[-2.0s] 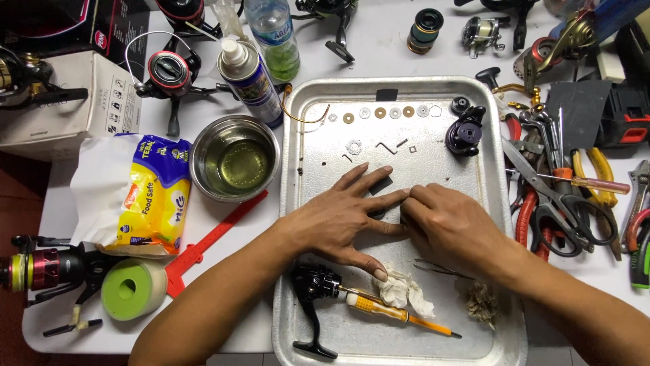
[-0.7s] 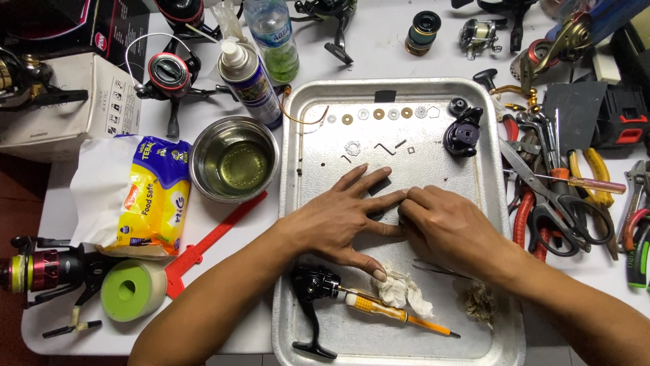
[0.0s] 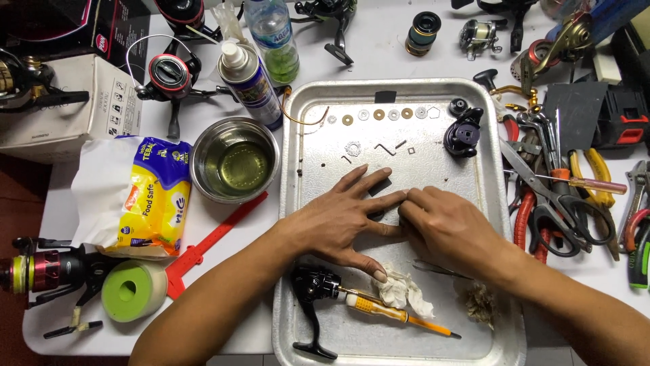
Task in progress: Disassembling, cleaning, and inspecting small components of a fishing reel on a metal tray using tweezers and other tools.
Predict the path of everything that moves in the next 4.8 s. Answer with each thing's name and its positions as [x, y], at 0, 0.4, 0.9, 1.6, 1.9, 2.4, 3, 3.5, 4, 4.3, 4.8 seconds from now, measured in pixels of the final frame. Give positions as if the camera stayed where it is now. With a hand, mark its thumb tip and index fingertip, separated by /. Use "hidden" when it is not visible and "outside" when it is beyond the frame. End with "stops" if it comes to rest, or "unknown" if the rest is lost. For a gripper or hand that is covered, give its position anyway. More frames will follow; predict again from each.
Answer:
right hand: [407, 221]/[411, 217] [416, 214]/[421, 209] [409, 220]/[413, 218] [406, 221]/[413, 217] [408, 219]/[416, 216] [407, 216]/[416, 213] [454, 187]/[446, 189] [455, 191]/[447, 196] [441, 198]/[433, 201] [419, 220]/[421, 207] [416, 210]/[406, 208]

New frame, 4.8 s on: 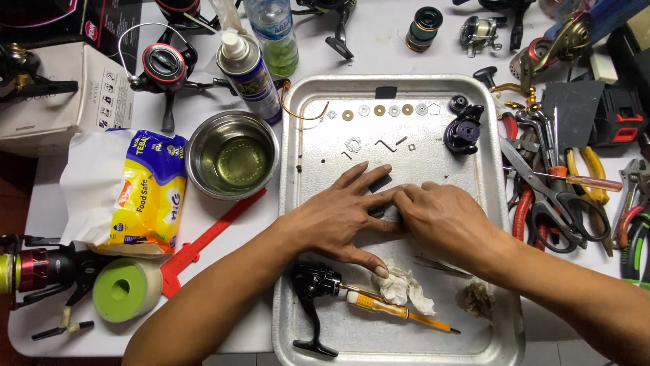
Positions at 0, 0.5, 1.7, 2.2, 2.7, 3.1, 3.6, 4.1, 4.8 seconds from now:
left hand: [387, 280]/[406, 234] [389, 281]/[404, 235] [383, 278]/[408, 229] [459, 315]/[449, 292] unknown
right hand: [416, 207]/[406, 205] [411, 209]/[409, 212] [325, 165]/[322, 157] [327, 160]/[327, 149] [356, 175]/[369, 164] [429, 190]/[428, 197] [413, 197]/[406, 201] [417, 202]/[401, 201] [411, 205]/[405, 205]

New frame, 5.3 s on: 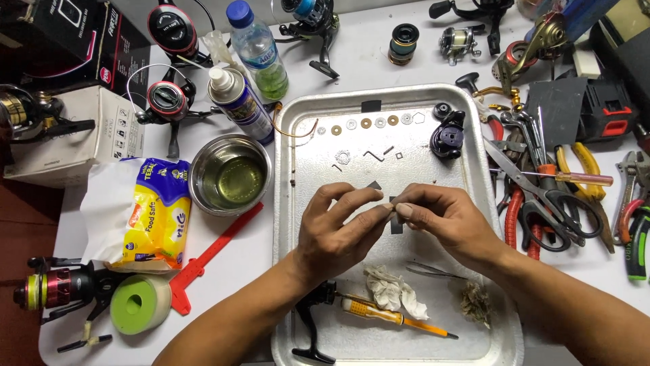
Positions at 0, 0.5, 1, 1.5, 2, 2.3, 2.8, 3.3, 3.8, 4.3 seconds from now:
left hand: [384, 207]/[388, 212] [385, 209]/[383, 206] [394, 222]/[384, 211] [393, 221]/[393, 213] [386, 213]/[391, 214] [384, 208]/[386, 207] [386, 211]/[386, 207] [378, 276]/[395, 233] [379, 281]/[400, 226] [378, 283]/[400, 229]
right hand: [397, 206]/[392, 213] [399, 210]/[391, 212] [403, 213]/[393, 216] [401, 214]/[395, 216] [395, 214]/[398, 213] [397, 210]/[396, 210] [398, 209]/[396, 208] [405, 212]/[407, 204] [409, 213]/[414, 211] [404, 216]/[410, 216]

